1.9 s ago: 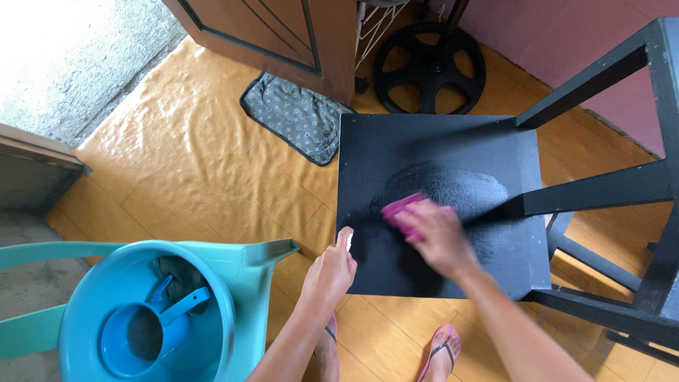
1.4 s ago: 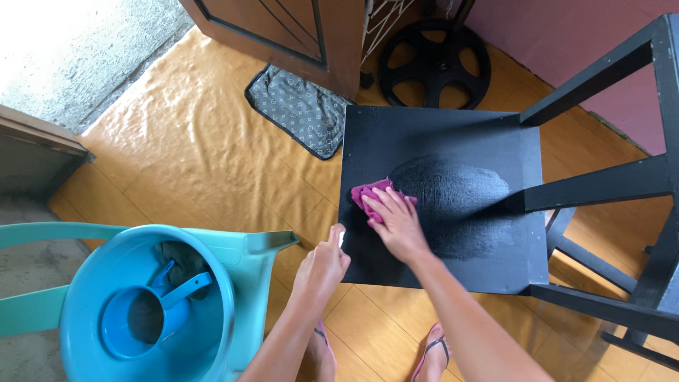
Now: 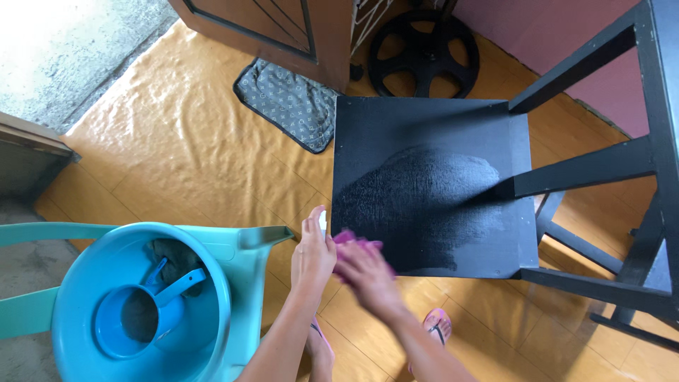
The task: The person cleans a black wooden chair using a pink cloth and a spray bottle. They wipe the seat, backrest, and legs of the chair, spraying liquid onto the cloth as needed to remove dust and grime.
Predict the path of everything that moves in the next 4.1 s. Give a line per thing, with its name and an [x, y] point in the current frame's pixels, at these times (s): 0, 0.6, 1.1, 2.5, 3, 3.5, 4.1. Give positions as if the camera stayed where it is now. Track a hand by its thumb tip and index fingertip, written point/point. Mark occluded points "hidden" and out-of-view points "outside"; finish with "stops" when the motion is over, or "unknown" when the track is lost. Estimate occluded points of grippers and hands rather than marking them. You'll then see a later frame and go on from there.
pink cloth: [354, 253] [349, 209] [340, 134] [356, 178] [335, 111] [365, 112] [466, 124]
white and blue spray bottle: [323, 223] [321, 214] hidden hidden [307, 218] [302, 216] [302, 208]
left hand: [329, 236]/[318, 208] [339, 242]/[318, 199] [334, 212]/[314, 165] [324, 186]/[312, 155] [328, 183]/[334, 150] [327, 183]/[340, 151] [325, 184]/[340, 143]
right hand: [344, 279]/[334, 256] [352, 235]/[338, 212] [338, 159]/[330, 132] [350, 195]/[336, 173] [331, 129]/[326, 104] [350, 121]/[351, 97] [448, 128]/[463, 105]

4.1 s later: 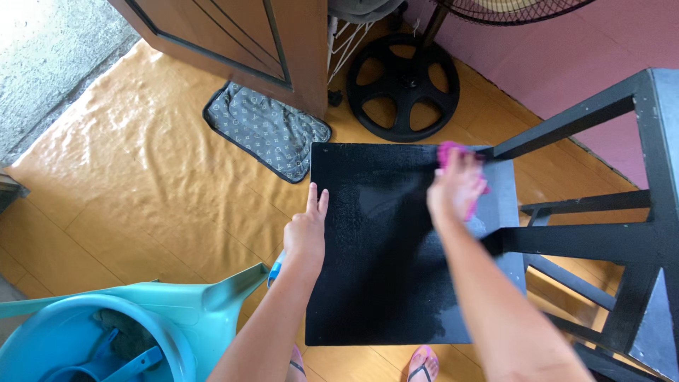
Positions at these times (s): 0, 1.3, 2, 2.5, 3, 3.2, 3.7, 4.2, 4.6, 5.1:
pink cloth: [458, 172] [453, 160] [479, 206] [459, 231] [472, 203] [474, 281] [462, 246] [489, 277] [447, 287] [459, 315]
white and blue spray bottle: [278, 266] hidden hidden [326, 262] [332, 257] [333, 258] [340, 272] [346, 286] [345, 289] [350, 296]
left hand: [304, 237]/[322, 190] [375, 259]/[372, 186] [377, 258]/[372, 186] [374, 259]/[371, 185] [376, 259]/[374, 186] [377, 261]/[376, 189] [381, 258]/[405, 224] [371, 265]/[403, 222] [373, 263]/[402, 221] [393, 300]/[411, 243]
right hand: [439, 174]/[456, 151] [433, 168]/[452, 142] [459, 217]/[483, 197] [444, 246]/[455, 220] [455, 216]/[470, 194] [461, 297]/[472, 270] [448, 249]/[464, 226] [476, 288]/[491, 263] [436, 303]/[441, 274] [443, 334]/[454, 304]

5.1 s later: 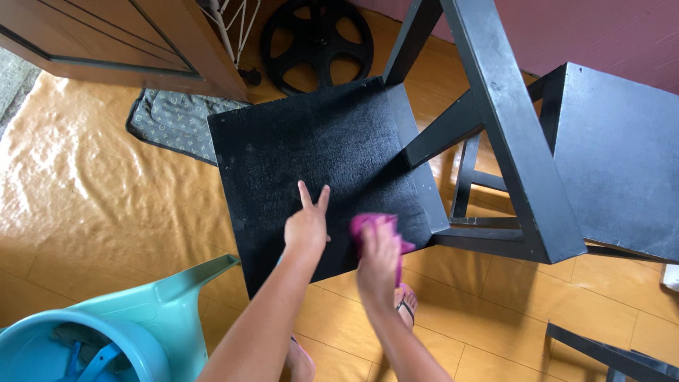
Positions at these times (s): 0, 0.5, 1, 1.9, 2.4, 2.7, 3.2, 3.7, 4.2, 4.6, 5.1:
pink cloth: [378, 233] [416, 198] [419, 193] [421, 191] [424, 187] [419, 181] [467, 227] [417, 203] [414, 250] [480, 233] [427, 202]
white and blue spray bottle: [282, 250] [288, 255] [295, 260] [295, 261] [294, 262] [294, 262] [293, 261] [293, 263] [321, 275] [342, 285] [369, 296]
left hand: [324, 241]/[324, 186] [329, 241]/[333, 184] [313, 230]/[331, 185] [315, 228]/[333, 183] [312, 231]/[333, 184] [312, 230]/[332, 183] [312, 229]/[332, 183] [314, 230]/[332, 184] [334, 242]/[349, 201] [401, 253]/[411, 216] [394, 261]/[407, 221]
right hand: [371, 255]/[369, 224] [408, 199]/[422, 181] [416, 200]/[417, 184] [415, 193]/[421, 188] [415, 196]/[418, 185] [422, 181]/[423, 171] [426, 221]/[436, 208] [416, 204]/[423, 197] [413, 267]/[415, 245] [470, 241]/[464, 231] [426, 213]/[423, 201]

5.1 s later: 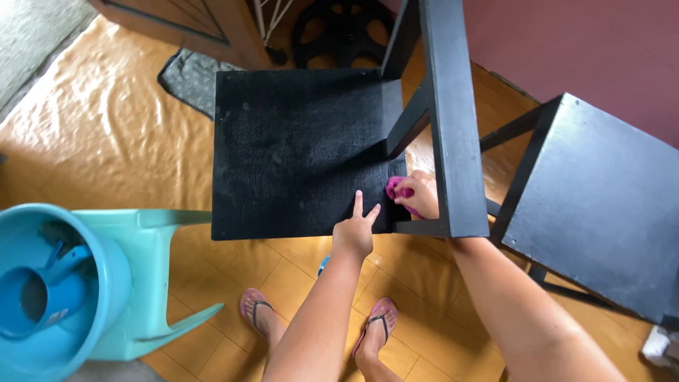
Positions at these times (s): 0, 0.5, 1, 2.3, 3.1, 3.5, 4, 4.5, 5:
pink cloth: [399, 191] [402, 209] [405, 199] [412, 195] [425, 168] [414, 169] [404, 119] [403, 116] [398, 121]
white and blue spray bottle: [325, 264] [327, 266] [329, 258] hidden [342, 265] hidden hidden hidden hidden
left hand: [355, 238]/[378, 206] [354, 237]/[380, 203] [356, 235]/[382, 202] [385, 215]/[378, 195] [382, 206]/[372, 185] [396, 188]/[380, 157] [378, 170]/[375, 169] [384, 144]/[375, 145] [365, 131]/[364, 130]
right hand: [396, 201]/[396, 190] [407, 215]/[397, 213] [409, 204]/[404, 201] [419, 204]/[408, 205] [407, 166]/[397, 160] [409, 174]/[411, 168] [408, 125]/[406, 124] [404, 120]/[402, 117] [406, 126]/[398, 128]

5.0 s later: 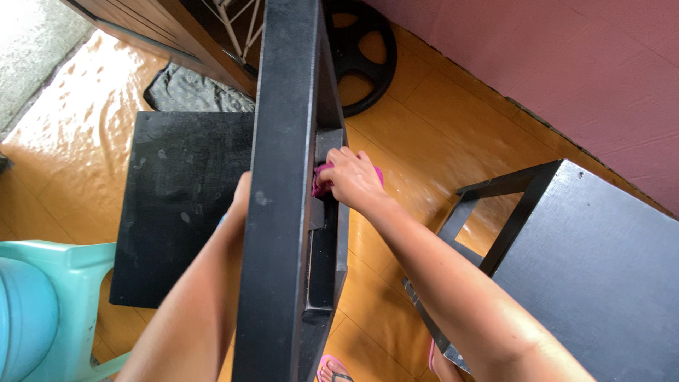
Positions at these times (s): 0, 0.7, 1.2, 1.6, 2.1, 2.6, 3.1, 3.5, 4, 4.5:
pink cloth: [324, 179] [333, 168] [380, 179] [385, 182] [331, 184] [327, 153] [331, 134] [338, 137] [329, 148] [320, 151]
white and blue spray bottle: hidden [219, 179] [252, 176] [255, 181] [367, 223] [326, 237] [331, 233] stops
left hand: [290, 185]/[295, 179] [235, 118]/[220, 119] [333, 112]/[297, 69] [306, 114]/[295, 61] [363, 183]/[328, 171] [336, 244]/[299, 224] [332, 248]/[303, 227] [324, 240]/[301, 225] [325, 238]/[311, 230] [328, 246]/[305, 228]
right hand: [332, 185]/[322, 187] [331, 171]/[321, 169] [329, 174]/[330, 164] [331, 189]/[332, 169] [344, 213]/[323, 193] [337, 168]/[317, 151] [344, 141]/[321, 133] [345, 155]/[336, 129] [346, 172]/[322, 145] [327, 173]/[309, 173]

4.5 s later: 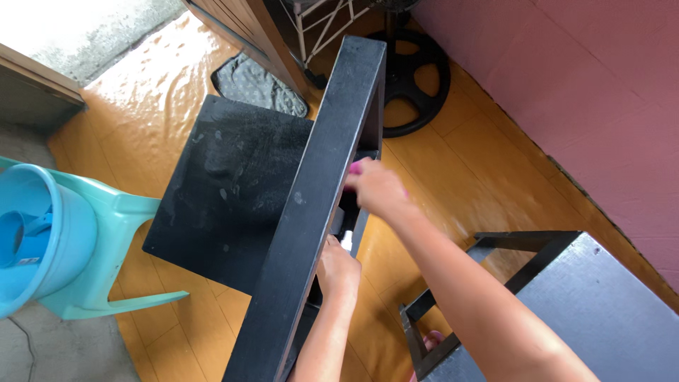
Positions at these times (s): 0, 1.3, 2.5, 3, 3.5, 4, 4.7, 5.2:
pink cloth: [356, 170] [343, 230] [339, 233] [339, 224] [379, 207] [359, 195] [378, 100] [390, 87]
white and blue spray bottle: [346, 243] [323, 261] [316, 267] [322, 265] [378, 267] [333, 122] [303, 119] [305, 119]
left hand: [342, 256]/[325, 234] [335, 250]/[335, 242] [339, 254]/[322, 237] [342, 255]/[325, 233] [394, 262]/[357, 214] [344, 129]/[330, 97] [363, 81]/[365, 56] [367, 91]/[376, 61]
right hand: [358, 190]/[341, 187] [344, 245]/[342, 217] [332, 233]/[334, 209] [334, 214]/[334, 190] [385, 185]/[385, 166] [352, 173]/[357, 138] [391, 82]/[391, 72] [382, 89]/[396, 56]

